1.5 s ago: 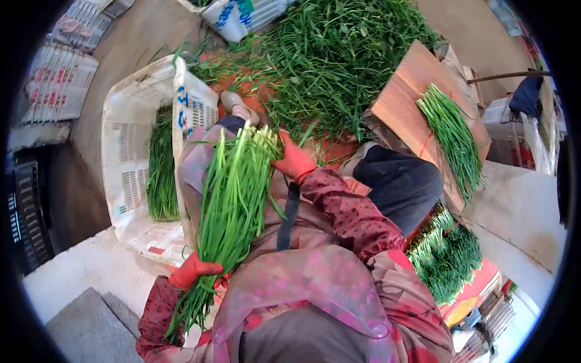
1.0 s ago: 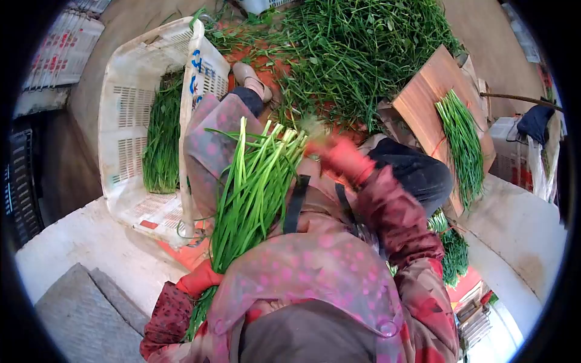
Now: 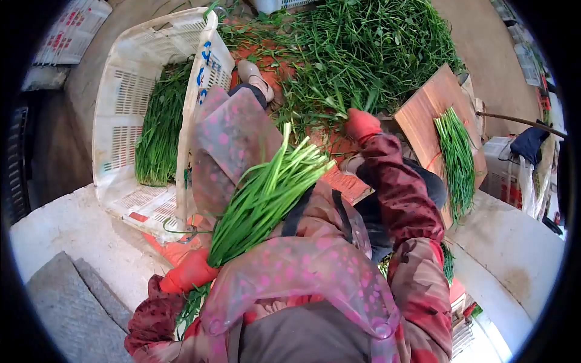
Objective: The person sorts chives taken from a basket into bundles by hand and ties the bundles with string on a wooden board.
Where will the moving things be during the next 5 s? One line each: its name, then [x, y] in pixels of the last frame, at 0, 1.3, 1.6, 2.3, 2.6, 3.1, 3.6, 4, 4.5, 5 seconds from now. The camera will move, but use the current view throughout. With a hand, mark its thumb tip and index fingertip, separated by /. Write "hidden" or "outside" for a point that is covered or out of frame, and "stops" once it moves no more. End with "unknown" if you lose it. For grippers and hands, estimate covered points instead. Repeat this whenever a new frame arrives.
bunch of green chives: [259, 201] [260, 194] [201, 156] [212, 151] [231, 165] [235, 165] [240, 169] [240, 172] stops
left hand: [227, 271]/[229, 256] [224, 259]/[225, 243] [194, 234]/[198, 222] [201, 230]/[204, 216] [210, 240]/[212, 231] [208, 238]/[210, 229] stops
right hand: [334, 124]/[340, 121] [327, 139]/[320, 140] [310, 137]/[307, 142] [288, 81]/[285, 85] [324, 109]/[320, 112] [283, 118]/[280, 113] [286, 111]/[296, 108] [295, 115]/[292, 109] [331, 94]/[336, 91] [267, 104]/[278, 103]

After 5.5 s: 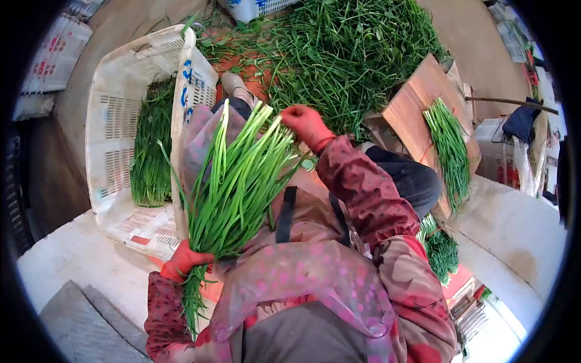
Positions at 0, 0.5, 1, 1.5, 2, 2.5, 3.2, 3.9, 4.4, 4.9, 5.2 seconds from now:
bunch of green chives: [231, 186] [231, 189] [232, 188] [235, 186] [245, 191] [268, 181] [299, 168] [295, 117] [278, 193] [279, 190] [299, 199]
left hand: [214, 259]/[213, 251] [219, 259]/[219, 249] [221, 258]/[220, 243] [223, 257]/[221, 242] [238, 228]/[239, 207] [284, 169]/[285, 152] [303, 161]/[300, 151] [255, 160]/[253, 146] [223, 246]/[228, 215] [203, 232]/[201, 194] [303, 165]/[310, 141]
right hand: [284, 117]/[287, 113] [281, 129]/[283, 122] [273, 131]/[276, 130] [288, 132]/[284, 132] [292, 130]/[284, 116] [288, 140]/[285, 128] [322, 147]/[321, 148] [311, 174]/[310, 175] [290, 141]/[282, 145] [297, 147]/[288, 146] [320, 151]/[304, 141]

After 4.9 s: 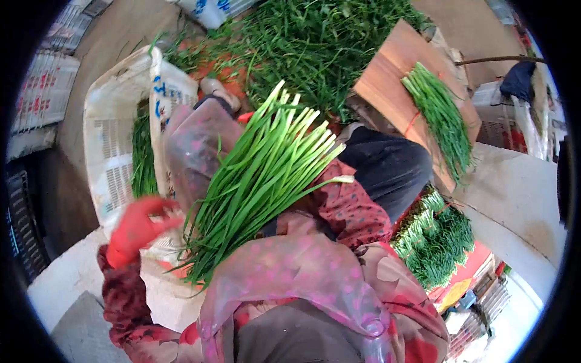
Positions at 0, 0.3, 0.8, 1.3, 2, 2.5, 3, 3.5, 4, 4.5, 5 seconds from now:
bunch of green chives: [254, 181] [267, 187] [274, 201] [273, 201] [267, 200] [257, 190] [259, 207] [261, 196] [245, 197] [245, 200] [236, 206]
left hand: [175, 226]/[174, 193] [263, 152]/[272, 128] [275, 196]/[282, 171] [267, 196]/[273, 172] [260, 192]/[268, 171] [259, 182]/[271, 166] [275, 194]/[281, 180] [261, 187]/[269, 173] [239, 184]/[249, 171] [255, 187]/[266, 177] [241, 154]/[246, 157]
right hand: [265, 136]/[258, 136] [279, 135]/[265, 128] [280, 128]/[269, 118] [286, 139]/[273, 131] [280, 151]/[267, 139] [378, 155]/[351, 145] [275, 153]/[268, 134] [317, 195]/[312, 173] [393, 84]/[388, 78] [261, 131]/[254, 116] [253, 136]/[246, 123]

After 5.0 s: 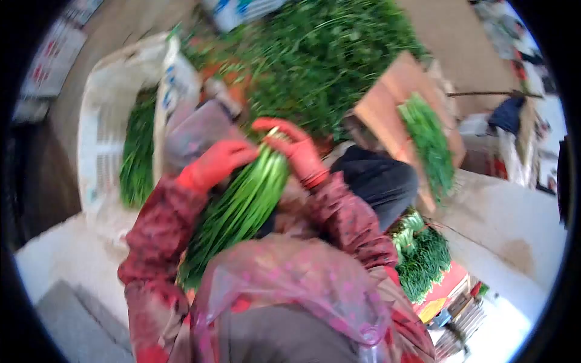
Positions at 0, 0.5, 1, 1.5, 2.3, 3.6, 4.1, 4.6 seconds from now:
bunch of green chives: [241, 204] [391, 85] [299, 147] [311, 149] [325, 147] [228, 33] [253, 71] [281, 75]
left hand: [252, 154]/[254, 159] [207, 146]/[202, 143] [281, 118]/[272, 115] [308, 123]/[300, 116] [296, 91]/[299, 56] outside outside outside
right hand: [268, 139]/[262, 126] outside [293, 90]/[299, 85] [324, 96]/[328, 93] [335, 93]/[335, 89] [336, 115]/[344, 100] [419, 67]/[457, 36] [455, 110]/[477, 65]

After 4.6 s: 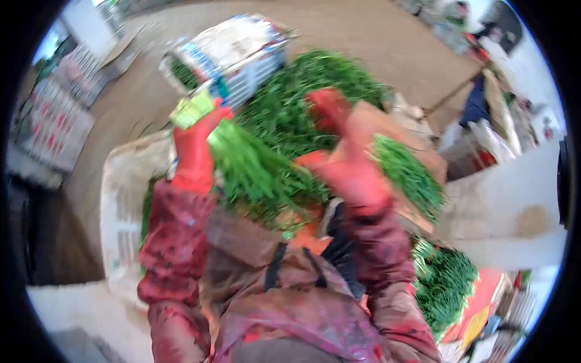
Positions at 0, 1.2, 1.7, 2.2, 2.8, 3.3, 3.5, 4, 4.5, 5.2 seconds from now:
bunch of green chives: [241, 159] [398, 221] [386, 208] [369, 212] [356, 212] [352, 206] [358, 207] [396, 210] [508, 172] [392, 156]
left hand: [219, 110]/[217, 101] [349, 191]/[349, 148] [399, 132]/[417, 95] [373, 58]/[364, 70] [350, 162]/[331, 159] [331, 142]/[326, 141] [335, 133]/[330, 134] [278, 52]/[269, 42] [242, 158]/[240, 155] [253, 218]/[251, 216]
right hand: [336, 140]/[355, 95] [355, 173]/[329, 158] [352, 194]/[315, 175] [341, 205]/[301, 190] [337, 191]/[312, 181] [329, 185]/[318, 174] [329, 188]/[315, 178] [371, 197]/[343, 180] [503, 165]/[504, 160] [399, 169]/[402, 148]

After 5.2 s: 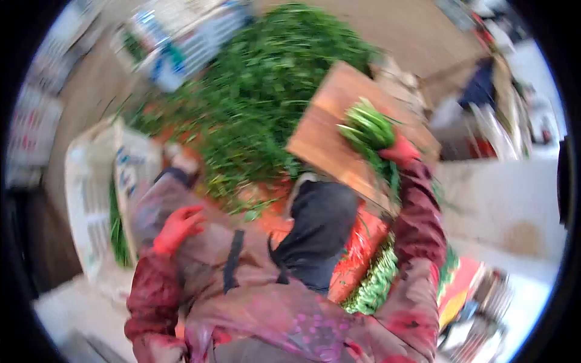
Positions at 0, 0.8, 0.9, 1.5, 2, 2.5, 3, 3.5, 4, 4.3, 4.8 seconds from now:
bunch of green chives: [374, 138] [284, 151] stops
handful of untrimmed chives: hidden hidden hidden [105, 225] [114, 224] [119, 225] [111, 219] [115, 224] [110, 211] [113, 211] [61, 229]
left hand: [198, 216]/[199, 210] [118, 251]/[122, 252] [135, 250]/[135, 251] [144, 248]/[139, 250] [158, 245]/[156, 246] [152, 248]/[149, 250] [161, 232]/[147, 238] [149, 236]/[145, 244] [164, 227]/[142, 231] [160, 230]/[153, 234] [106, 243]/[118, 234]
right hand: [383, 153]/[389, 126] [107, 194]/[103, 193] stops

